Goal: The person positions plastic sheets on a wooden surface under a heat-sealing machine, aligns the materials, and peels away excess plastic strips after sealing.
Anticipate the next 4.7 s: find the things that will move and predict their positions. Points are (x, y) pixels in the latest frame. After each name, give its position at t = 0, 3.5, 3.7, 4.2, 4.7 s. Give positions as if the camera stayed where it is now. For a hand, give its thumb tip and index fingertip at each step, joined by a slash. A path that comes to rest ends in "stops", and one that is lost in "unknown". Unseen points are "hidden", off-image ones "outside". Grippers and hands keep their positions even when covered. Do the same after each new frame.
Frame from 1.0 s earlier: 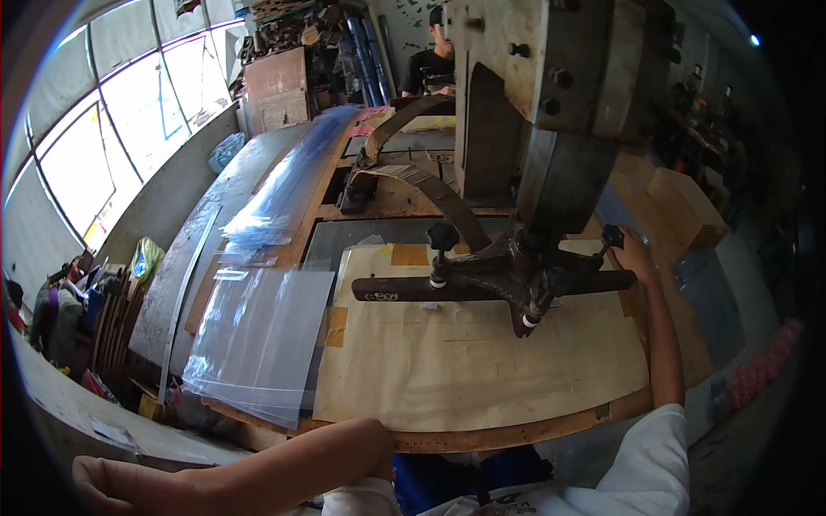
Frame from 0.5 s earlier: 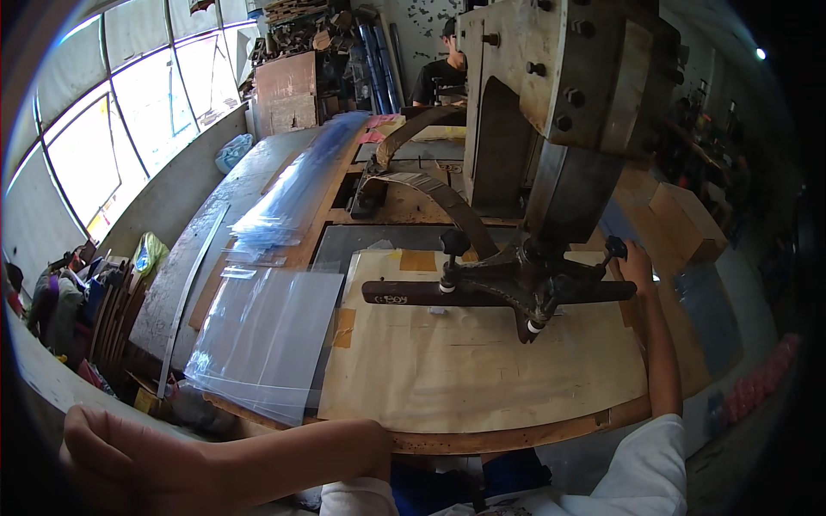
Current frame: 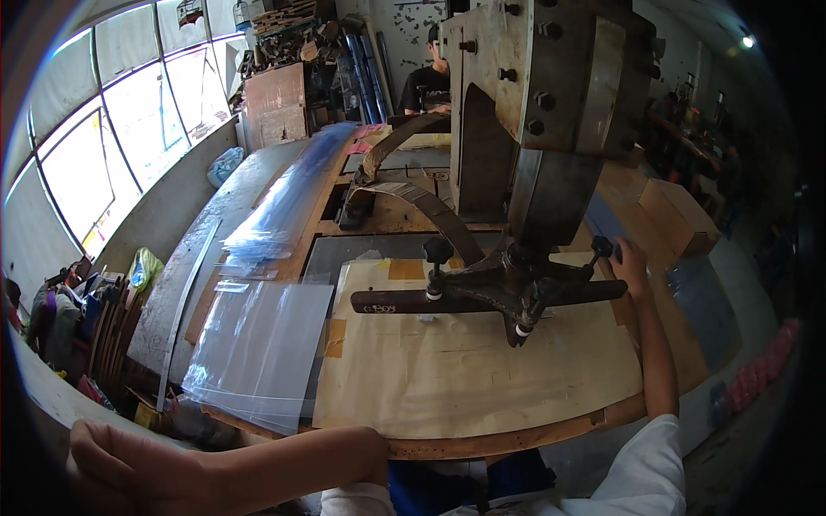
clear plastic strip: hidden (244, 394) (248, 404) (280, 393) (284, 375)
right hand: (614, 247)/(619, 234) (652, 337)/(659, 318) (650, 364)/(654, 352) (642, 359)/(640, 356) (641, 366)/(637, 364)

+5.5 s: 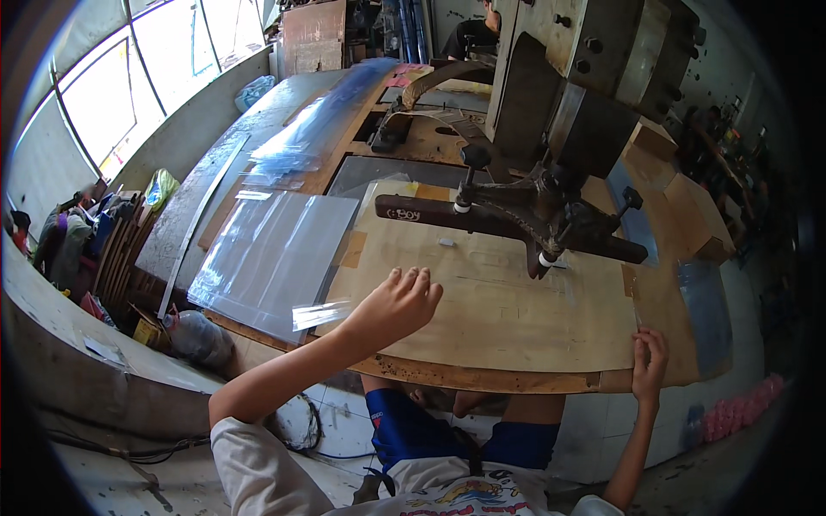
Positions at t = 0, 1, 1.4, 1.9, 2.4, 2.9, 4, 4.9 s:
clear plastic strip: (346, 310) (497, 282) (506, 286) (520, 293) (526, 279) (506, 267) (500, 249) (504, 247)
left hand: (418, 293)/(422, 281) (487, 293)/(496, 279) (489, 294)/(493, 284) (498, 287)/(505, 279) (484, 283)/(508, 270) (444, 265)/(439, 258) (444, 259)/(453, 237) (451, 255)/(454, 228)
right hand: (641, 335)/(637, 334) (640, 333)/(639, 332) (616, 335)/(618, 328) (542, 315)/(548, 294) (554, 279)/(557, 278) (567, 270)/(568, 263) (567, 265)/(563, 251) (552, 265)/(559, 247)

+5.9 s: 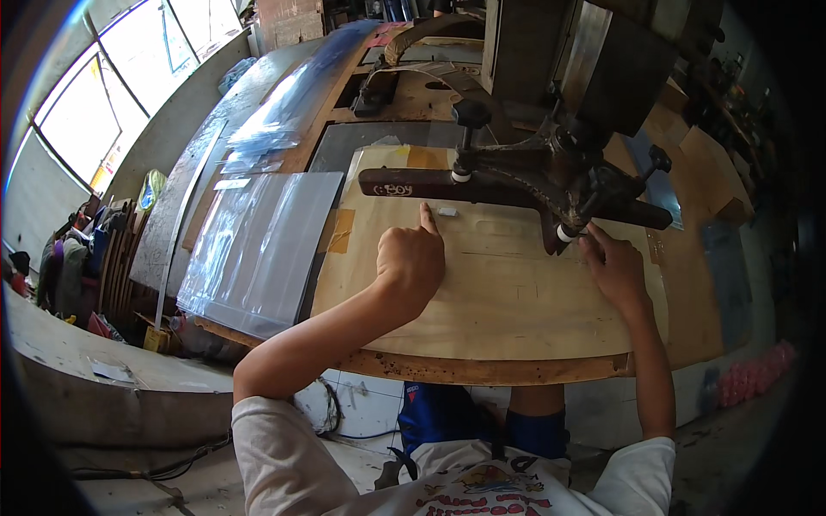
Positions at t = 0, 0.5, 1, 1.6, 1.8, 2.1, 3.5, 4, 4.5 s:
left hand: (417, 250)/(422, 205) (414, 247)/(418, 201) (409, 252)/(420, 203) (410, 253)/(419, 203) (409, 251)/(421, 202) (410, 252)/(421, 203) (505, 312)/(507, 295) stops
right hand: (584, 239)/(587, 217) (583, 244)/(589, 225) (582, 245)/(589, 226) (582, 247)/(590, 227) (583, 246)/(591, 226) (583, 247)/(591, 225) (561, 319)/(563, 299) (563, 311)/(562, 303) (565, 311)/(566, 302)

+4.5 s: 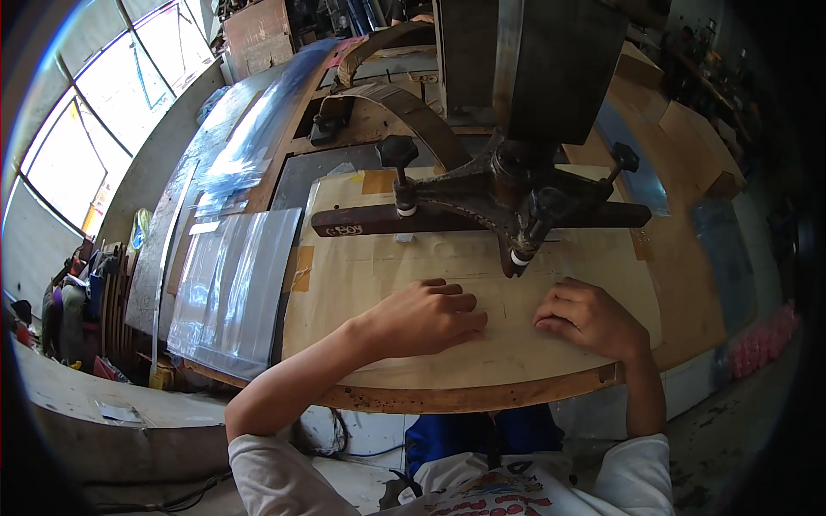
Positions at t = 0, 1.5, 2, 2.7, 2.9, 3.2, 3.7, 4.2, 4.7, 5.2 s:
left hand: (475, 331)/(469, 321) (476, 331)/(471, 320) (476, 330)/(469, 321) (477, 331)/(469, 320) (476, 331)/(468, 320) (477, 329)/(470, 319) (474, 328)/(470, 316) (469, 320)/(472, 308) (453, 304)/(462, 290) (424, 279)/(437, 266)
right hand: (540, 326)/(541, 317) (539, 323)/(538, 316) (539, 326)/(539, 319) (540, 326)/(540, 319) (540, 324)/(540, 317) (540, 324)/(541, 317) (542, 323)/(545, 313) (545, 314)/(546, 304) (544, 312)/(542, 304) (548, 278)/(551, 273)

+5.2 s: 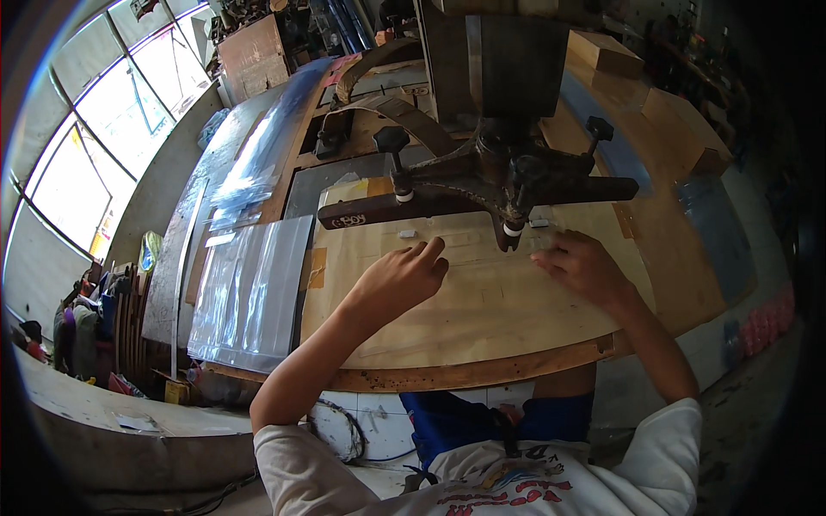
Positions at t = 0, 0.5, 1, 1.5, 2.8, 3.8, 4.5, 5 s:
clear plastic strip: (471, 232) (477, 261) (479, 252) (476, 237) stops
left hand: (428, 270)/(438, 258) (424, 272)/(435, 260) (432, 261)/(439, 254) (429, 263)/(438, 253) (413, 258)/(427, 248) (407, 261)/(427, 246) (410, 264)/(426, 250) (415, 263)/(430, 250)
right hand: (541, 261)/(544, 257) (523, 272)/(510, 266) (523, 270)/(516, 265) (527, 270)/(522, 264) (530, 251)/(523, 244) (530, 250)/(523, 240) (527, 255)/(519, 243) (532, 260)/(520, 247)

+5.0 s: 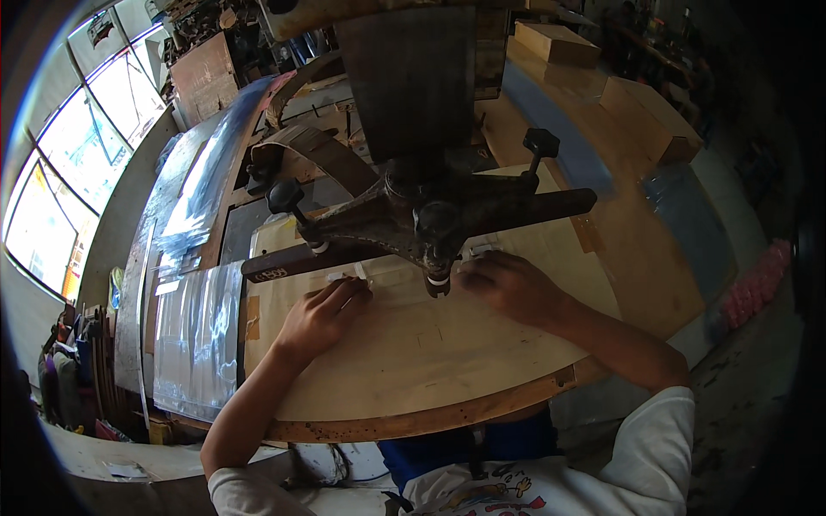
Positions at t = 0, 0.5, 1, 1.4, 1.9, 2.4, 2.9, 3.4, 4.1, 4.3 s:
left hand: (351, 302)/(365, 288) (353, 302)/(367, 285) (351, 301)/(365, 283) (349, 301)/(362, 287) (350, 302)/(363, 284) (352, 303)/(362, 287) (350, 303)/(362, 286) (353, 309)/(363, 296) (382, 325)/(367, 321) (382, 323)/(365, 326)
right hand: (480, 286)/(465, 274) (481, 281)/(466, 273) (478, 278)/(466, 269) (477, 280)/(462, 271) (477, 278)/(463, 270) (474, 278)/(464, 270) (476, 278)/(469, 269) (485, 306)/(478, 297) (471, 381)/(465, 353) (470, 379)/(466, 353)

